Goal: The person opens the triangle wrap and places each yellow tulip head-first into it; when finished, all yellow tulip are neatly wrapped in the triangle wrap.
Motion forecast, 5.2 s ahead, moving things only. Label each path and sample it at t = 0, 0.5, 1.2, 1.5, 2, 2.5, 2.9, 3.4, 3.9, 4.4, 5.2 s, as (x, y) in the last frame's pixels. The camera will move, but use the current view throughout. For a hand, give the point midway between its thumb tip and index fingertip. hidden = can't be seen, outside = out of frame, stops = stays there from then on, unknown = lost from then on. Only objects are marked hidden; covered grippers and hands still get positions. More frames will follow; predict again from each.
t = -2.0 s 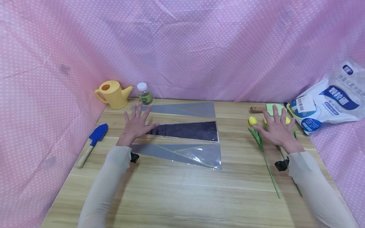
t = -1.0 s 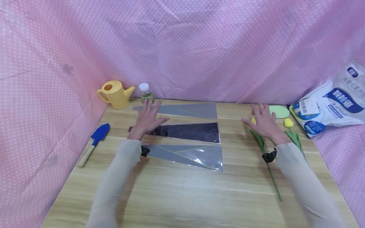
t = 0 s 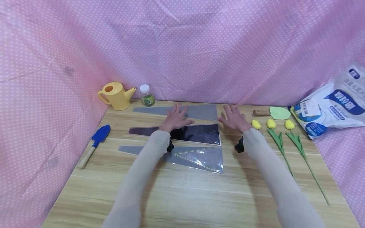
gray triangular flower wrap: (171, 111) (171, 111) (171, 111) (171, 111) (180, 111) (180, 112) (181, 111) (180, 111) (181, 112) (180, 112) (178, 111)
right hand: (221, 112) (220, 117) (219, 117) (219, 117) (216, 115) (211, 108) (212, 105) (212, 101) (209, 101) (209, 102) (206, 105)

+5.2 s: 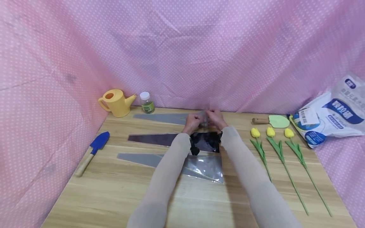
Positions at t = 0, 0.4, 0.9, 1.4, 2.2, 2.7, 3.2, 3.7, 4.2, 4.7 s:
right hand: (205, 112) (211, 114) (215, 119) (214, 117) (249, 118) (272, 136) (277, 153) (271, 164) (268, 171) (270, 171)

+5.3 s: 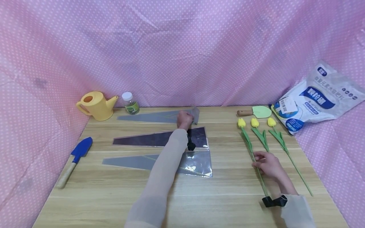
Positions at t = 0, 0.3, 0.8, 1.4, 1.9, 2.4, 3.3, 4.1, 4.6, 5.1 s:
yellow tulip with green stem: (252, 153) (251, 150) (250, 143) (245, 135) (242, 127) (240, 118) (237, 110) (230, 107) (229, 107) (225, 107)
right hand: (254, 160) (252, 157) (248, 151) (243, 139) (240, 130) (237, 120) (232, 109) (224, 107) (223, 107) (219, 108)

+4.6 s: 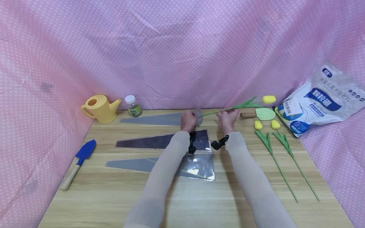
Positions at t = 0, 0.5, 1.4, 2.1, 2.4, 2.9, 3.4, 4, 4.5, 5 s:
yellow tulip with green stem: (231, 109) (226, 110) (220, 110) (216, 111) (211, 111) (211, 111) (208, 111) (207, 111) stops
left hand: (193, 118) (198, 116) (200, 113) (201, 112) (201, 112) (202, 112) stops
right hand: (225, 109) (222, 110) (222, 106) (222, 107) (218, 107) (223, 107) (217, 107) (217, 107) (216, 107) (213, 109)

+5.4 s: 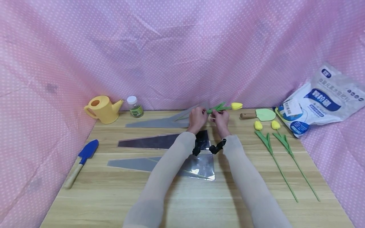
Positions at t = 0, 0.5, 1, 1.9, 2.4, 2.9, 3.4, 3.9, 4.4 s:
yellow tulip with green stem: (205, 112) (205, 112) (205, 113) (203, 114) (198, 114) stops
left hand: (205, 112) (205, 112) (205, 111) (206, 110) (208, 110) (208, 110) (210, 110) (205, 107) (192, 116)
right hand: (213, 109) (216, 108) (219, 108) (221, 109) (217, 109) (217, 110) (214, 110) (215, 110) (217, 111)

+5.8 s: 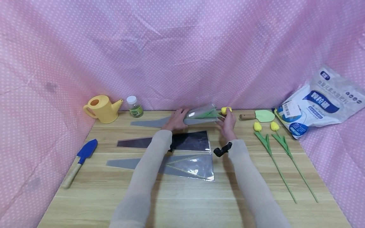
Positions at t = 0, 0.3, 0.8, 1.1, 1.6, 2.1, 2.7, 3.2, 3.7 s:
gray triangular flower wrap: (177, 119) (177, 119) (177, 119) (177, 119) (176, 120) (176, 119) (173, 120) (171, 120) (169, 120)
yellow tulip with green stem: (195, 117) (193, 117) (187, 118) (186, 120) (186, 120) (179, 119) (174, 119) (172, 120) (170, 120)
right hand: (225, 109) (225, 109) (220, 110) (217, 111) (221, 114) (215, 113) (210, 118) (209, 120) (207, 122)

